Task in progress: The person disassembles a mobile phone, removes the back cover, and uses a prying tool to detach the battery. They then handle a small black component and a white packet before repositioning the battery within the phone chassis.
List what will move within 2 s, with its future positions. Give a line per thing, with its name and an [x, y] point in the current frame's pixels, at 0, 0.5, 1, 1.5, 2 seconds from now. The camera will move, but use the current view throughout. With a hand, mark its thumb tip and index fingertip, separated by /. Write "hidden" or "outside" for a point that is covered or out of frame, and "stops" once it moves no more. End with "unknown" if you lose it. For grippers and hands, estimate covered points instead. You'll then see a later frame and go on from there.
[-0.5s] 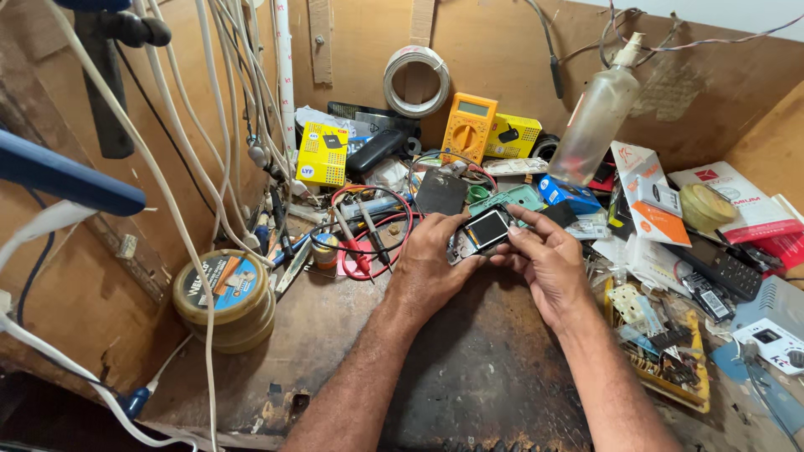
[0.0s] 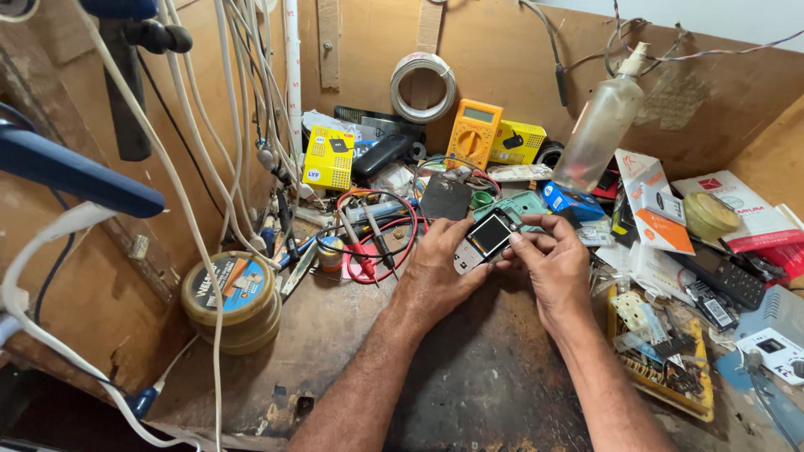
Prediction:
small disassembled mobile phone with screen: [482, 240] [479, 237] [478, 245] [471, 256] [468, 253]
right hand: [514, 236]/[522, 218] [490, 246]/[507, 229] [514, 228]/[529, 223] [516, 227]/[527, 227] [525, 230]/[532, 227]

